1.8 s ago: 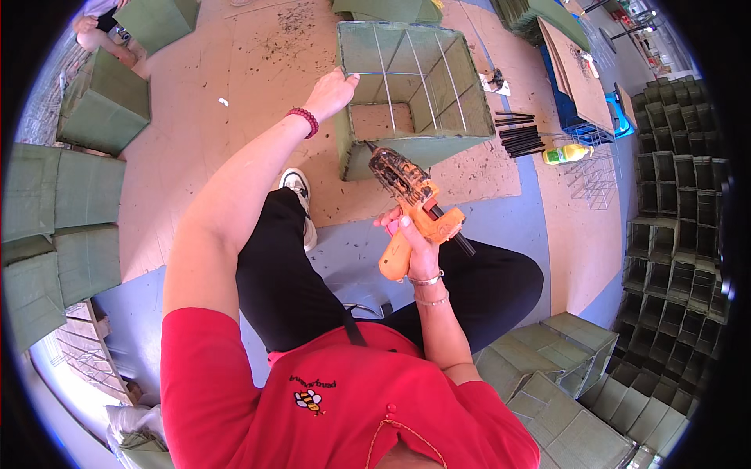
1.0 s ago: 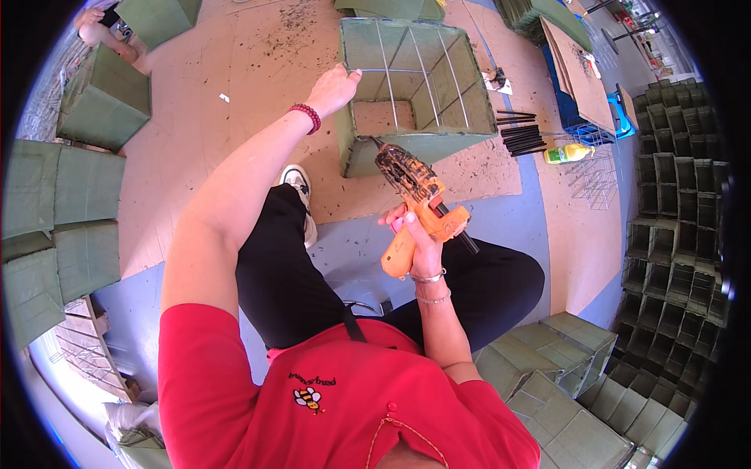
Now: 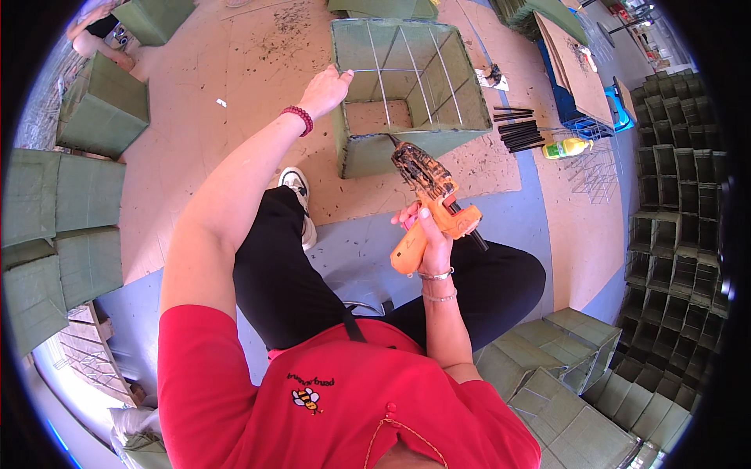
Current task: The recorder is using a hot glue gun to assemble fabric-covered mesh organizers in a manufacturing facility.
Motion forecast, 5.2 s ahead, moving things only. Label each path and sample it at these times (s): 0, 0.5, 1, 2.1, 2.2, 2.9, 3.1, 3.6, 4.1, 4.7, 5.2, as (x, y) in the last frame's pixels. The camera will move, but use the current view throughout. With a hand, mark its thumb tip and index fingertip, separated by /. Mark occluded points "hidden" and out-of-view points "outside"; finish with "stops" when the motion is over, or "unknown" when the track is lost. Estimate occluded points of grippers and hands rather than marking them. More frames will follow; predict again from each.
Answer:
orange hot glue gun: (432, 202) (435, 201) (427, 199) (431, 193) (430, 192) (432, 186) (432, 184) (436, 175) (430, 174) (411, 175) (397, 172)
green fabric-covered wire box: (404, 93) (398, 93) (386, 94) (372, 92) (370, 91) (362, 88) (357, 87) (350, 83) (347, 79) (348, 76) (349, 73)
left hand: (350, 70)/(334, 74) (342, 71)/(327, 75) (331, 73)/(320, 74) (316, 72)/(306, 73) (315, 72)/(305, 73) (305, 70)/(300, 67) (300, 69)/(295, 68) (293, 68)/(287, 65) (288, 64)/(281, 63) unknown
right hand: (424, 209)/(415, 207) (425, 207)/(415, 207) (417, 204)/(409, 205) (420, 195)/(411, 197) (420, 194)/(411, 196) (423, 187)/(414, 189) (423, 184)/(414, 186) (428, 175)/(419, 177) (422, 173)/(411, 175) (402, 175)/(394, 177) (388, 177)/(382, 179)

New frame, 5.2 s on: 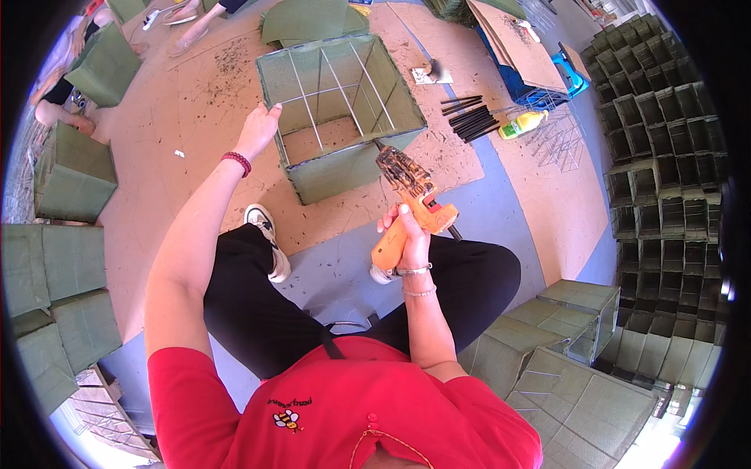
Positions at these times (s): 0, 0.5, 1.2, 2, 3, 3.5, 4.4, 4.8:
orange hot glue gun: (412, 199) (413, 199) (413, 199) (431, 197) (479, 196) (467, 214) (461, 220) (461, 220)
green fabric-covered wire box: (338, 114) (351, 109) (365, 106) (367, 104) (378, 107) (383, 126) (374, 122) (373, 118)
left hand: (278, 104)/(270, 105) (288, 97)/(279, 99) (302, 92)/(290, 95) (306, 91)/(295, 92) (293, 107)/(291, 111) (285, 123)/(283, 129) (295, 138)/(289, 143) (296, 120)/(294, 121)
right hand: (405, 206)/(398, 210) (402, 210)/(394, 216) (395, 214)/(389, 211) (426, 208)/(407, 209) (467, 198)/(460, 193) (455, 220)/(446, 218) (422, 269)/(424, 278) (436, 267)/(434, 275)

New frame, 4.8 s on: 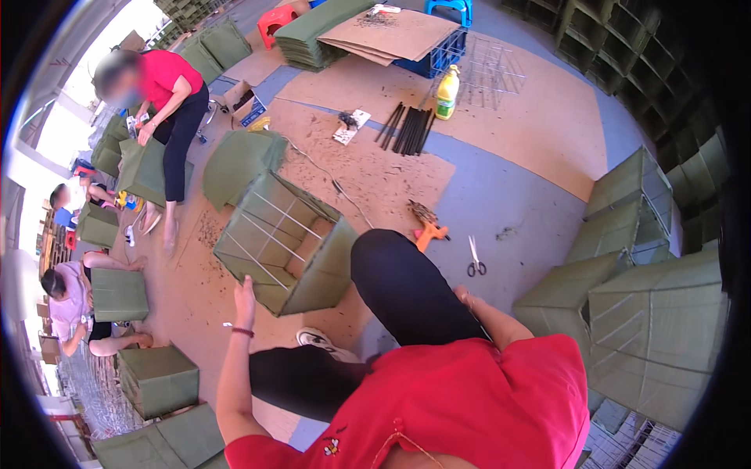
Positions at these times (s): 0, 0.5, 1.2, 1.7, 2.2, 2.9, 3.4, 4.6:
green fabric-covered wire box: (285, 244) (297, 246) (297, 229) stops
green mesh fabric sheet: hidden hidden (242, 168) (242, 168) (242, 171) (146, 199) (311, 158) (495, 255)
green mesh fabric sheet: hidden hidden hidden hidden hidden (140, 202) (279, 172) (492, 260)
left hand: (247, 278)/(249, 275) (248, 271)/(254, 269) (237, 238)/(246, 241) (238, 215)/(241, 213) (236, 200)/(240, 198) (143, 189)/(143, 180) (327, 119)/(355, 82) (520, 242)/(514, 226)
right hand: (438, 285)/(441, 292) (456, 253)/(453, 254) (417, 197)/(415, 192) (425, 183)/(424, 184) (441, 187)/(440, 189) (418, 194)/(418, 196) (426, 173)/(433, 130) (523, 240)/(505, 225)

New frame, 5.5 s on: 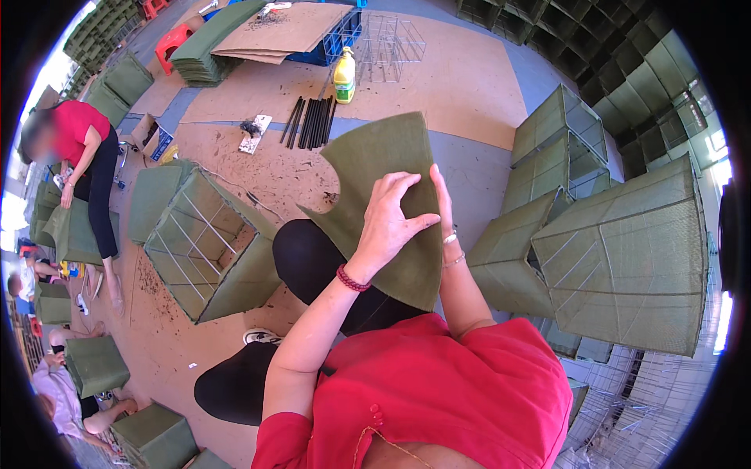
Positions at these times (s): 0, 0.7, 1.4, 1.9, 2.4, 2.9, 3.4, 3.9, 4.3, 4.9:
green mesh fabric sheet: (381, 199) (387, 162) (382, 156) (341, 156) (385, 174) (364, 226) (346, 222) (346, 229) (346, 235) (339, 227)
green mesh fabric sheet: (387, 199) (396, 163) (418, 185) (439, 132) (552, 139) (545, 132) (473, 167) (610, 141) (550, 155) (546, 152)
left hand: (434, 218)/(418, 179) (415, 203)/(412, 168) (395, 190)/(396, 169) (312, 174)/(310, 157) (311, 182)/(310, 166) (310, 186)/(312, 175) (300, 191)/(301, 184) (291, 193)/(293, 178) (299, 192)/(300, 179) (302, 192)/(305, 183)
right hand: (437, 168)/(410, 171) (439, 149)/(415, 144) (418, 157)/(401, 153) (485, 119)/(480, 120) (557, 189)/(557, 191) (553, 106)/(554, 108) (474, 139)/(475, 141) (574, 155)/(573, 159) (548, 178)/(541, 172) (541, 160)/(531, 153)

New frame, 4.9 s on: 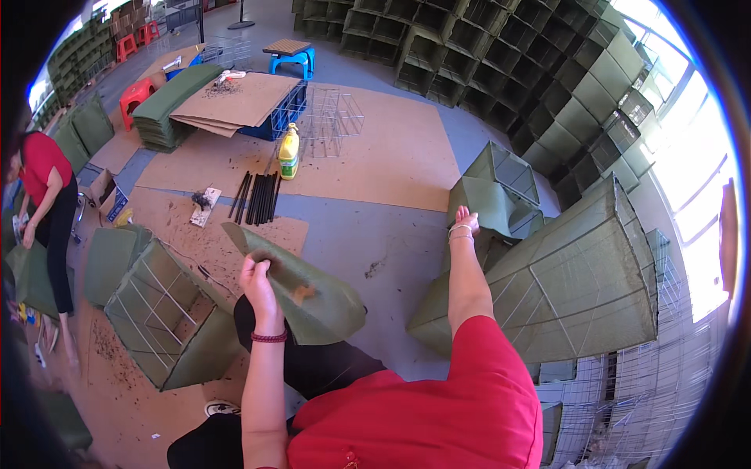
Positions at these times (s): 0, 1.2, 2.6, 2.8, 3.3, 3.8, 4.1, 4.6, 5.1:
green mesh fabric sheet: (303, 291) (228, 226) (70, 322) (111, 361) (92, 318) (142, 283) (155, 287) (150, 288) (151, 298)
left hand: (267, 260)/(269, 252) (162, 214)/(161, 196) (43, 265)/(39, 241) (79, 290)/(81, 271) (65, 344)/(64, 338) (95, 311)/(96, 305) (102, 304)/(103, 298) (105, 308)/(111, 306) (119, 335)/(116, 328)
right hand: (480, 214)/(470, 209) (291, 200)/(285, 185) (94, 324)/(95, 323) (81, 245)/(89, 287) (105, 258)/(104, 263) (158, 221)/(161, 233) (165, 218)/(165, 231) (170, 236)/(172, 239) (178, 243)/(176, 247)

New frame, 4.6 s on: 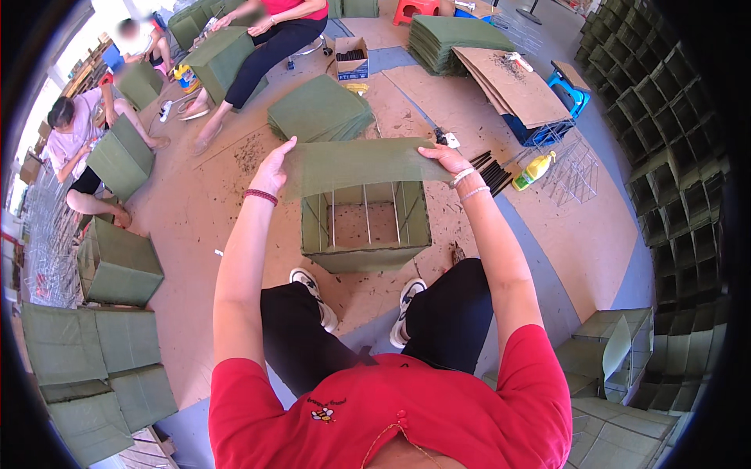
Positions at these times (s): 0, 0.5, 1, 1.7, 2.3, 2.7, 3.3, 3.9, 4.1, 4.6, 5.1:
green mesh fabric sheet: (361, 166) (356, 175) (357, 173) (355, 178) (354, 189) (358, 193) (359, 205) (360, 199) (361, 195) (361, 197) (363, 213)
left hand: (300, 141)/(303, 143) (292, 172)/(293, 164) (289, 181)/(287, 176) (290, 191)/(288, 185) (293, 196)/(290, 190) (292, 195)/(289, 189) (295, 202)/(291, 196) (294, 209)/(288, 201) (294, 207)/(288, 200) (291, 204)/(289, 198) (292, 209)/(291, 205)
right hand: (422, 150)/(417, 152) (422, 162)/(415, 161) (427, 174)/(422, 177) (423, 194)/(424, 199) (425, 199)/(427, 205) (425, 196)/(428, 205) (425, 209)/(440, 214) (425, 213)/(441, 216) (426, 212)/(442, 216) (426, 212)/(441, 216) (426, 210)/(435, 213)

